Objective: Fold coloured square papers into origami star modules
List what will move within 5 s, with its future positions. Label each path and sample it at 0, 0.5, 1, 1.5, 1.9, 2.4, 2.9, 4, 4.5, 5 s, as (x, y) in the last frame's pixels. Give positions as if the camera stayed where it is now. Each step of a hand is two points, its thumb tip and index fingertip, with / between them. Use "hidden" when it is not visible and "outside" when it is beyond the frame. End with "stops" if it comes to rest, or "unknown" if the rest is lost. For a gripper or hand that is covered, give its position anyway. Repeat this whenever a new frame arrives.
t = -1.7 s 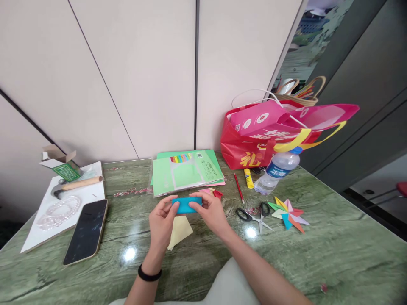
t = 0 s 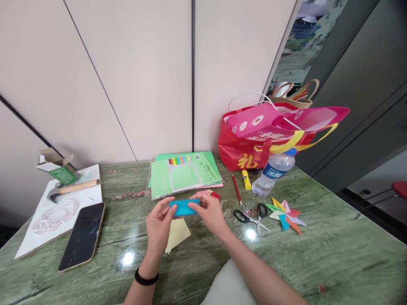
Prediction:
blue square paper: (184, 208) (184, 207) (184, 208) (184, 207) (184, 207) (184, 207) (185, 210) (184, 209) (186, 208) (183, 218)
left hand: (178, 206)/(174, 198) (178, 206)/(174, 199) (178, 206)/(174, 199) (178, 206)/(175, 200) (178, 206)/(175, 200) (178, 206)/(175, 200) (179, 207)/(177, 202) (188, 214)/(184, 209) (185, 210)/(182, 211) (182, 212)/(182, 215)
right hand: (189, 204)/(190, 201) (189, 204)/(189, 200) (189, 204)/(189, 200) (189, 204)/(189, 200) (189, 205)/(189, 200) (190, 204)/(189, 201) (189, 204)/(187, 205) (190, 202)/(188, 207) (192, 201)/(190, 204) (185, 211)/(184, 214)

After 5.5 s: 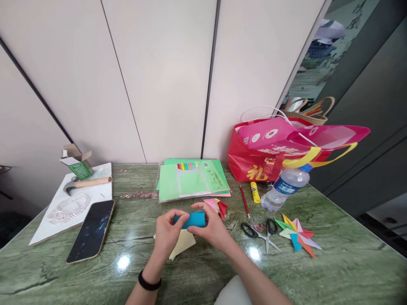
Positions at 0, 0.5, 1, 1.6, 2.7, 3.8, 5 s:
blue square paper: (192, 219) (192, 217) (189, 215) (185, 215) (179, 207) (199, 210) (196, 213)
left hand: (189, 214)/(188, 218) (188, 213)/(187, 216) (184, 211)/(184, 213) (182, 210)/(182, 213) (183, 210)/(179, 216) (180, 209)/(179, 210) (193, 216)/(192, 217)
right hand: (190, 230)/(192, 208) (190, 226)/(198, 223) (191, 219)/(196, 217) (193, 219)/(195, 213) (204, 207)/(208, 203) (203, 212)/(204, 202) (197, 221)/(196, 223)

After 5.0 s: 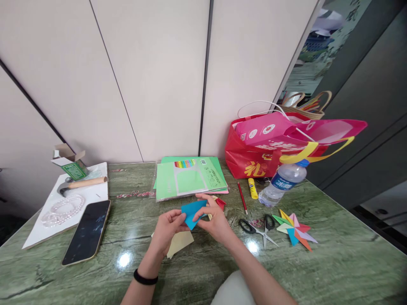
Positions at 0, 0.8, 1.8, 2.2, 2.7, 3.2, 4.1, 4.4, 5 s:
left hand: (190, 215)/(189, 215) (192, 216)/(188, 208) (192, 216)/(191, 214) (192, 215)/(191, 214) (192, 216)/(192, 214) (192, 215)/(191, 214) (193, 224)/(194, 217) (195, 224)/(196, 222) (195, 216)/(196, 213)
right hand: (195, 220)/(193, 221) (194, 213)/(197, 214) (193, 217)/(196, 213) (194, 214)/(197, 213) (194, 215)/(197, 213) (194, 216)/(196, 212) (194, 224)/(193, 217) (194, 221)/(195, 218) (195, 218)/(201, 198)

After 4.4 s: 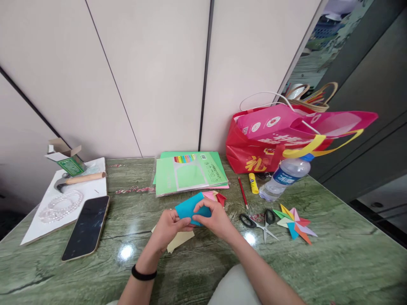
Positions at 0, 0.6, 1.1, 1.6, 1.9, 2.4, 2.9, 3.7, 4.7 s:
blue square paper: (191, 209) (192, 201) (190, 200) (181, 198) (196, 215) (189, 217) (189, 220) (192, 223) (193, 226)
left hand: (195, 220)/(196, 218) (195, 211)/(196, 209) (193, 211)/(193, 210) (185, 207)/(183, 206) (197, 222)/(196, 222) (186, 209)/(185, 210) (189, 208)/(187, 209) (192, 211)/(190, 210) (195, 216)/(191, 212)
right hand: (194, 216)/(195, 213) (195, 213)/(201, 193) (198, 212)/(201, 194) (202, 206)/(207, 190) (203, 201)/(202, 190) (197, 209)/(194, 202) (198, 212)/(193, 209) (194, 215)/(199, 208) (194, 219)/(197, 210)

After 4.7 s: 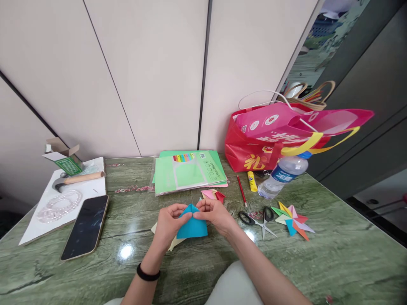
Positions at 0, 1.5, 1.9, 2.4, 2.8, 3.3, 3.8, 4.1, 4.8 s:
blue square paper: (192, 224) (193, 229) (193, 228) (193, 230) (175, 215) (186, 220) (194, 207) (194, 203) (194, 195)
left hand: (194, 214)/(191, 211) (198, 217)/(192, 222) (196, 214)/(194, 219) (190, 207)/(187, 218) (167, 197)/(166, 207) (182, 201)/(179, 210) (190, 210)/(189, 204) (190, 214)/(189, 209) (191, 210)/(190, 206)
right hand: (193, 217)/(197, 209) (191, 211)/(193, 212) (192, 210)/(195, 213) (195, 215)/(194, 217) (199, 210)/(198, 212) (193, 208)/(196, 205) (196, 208)/(193, 207) (190, 216)/(191, 213) (193, 208)/(195, 207)

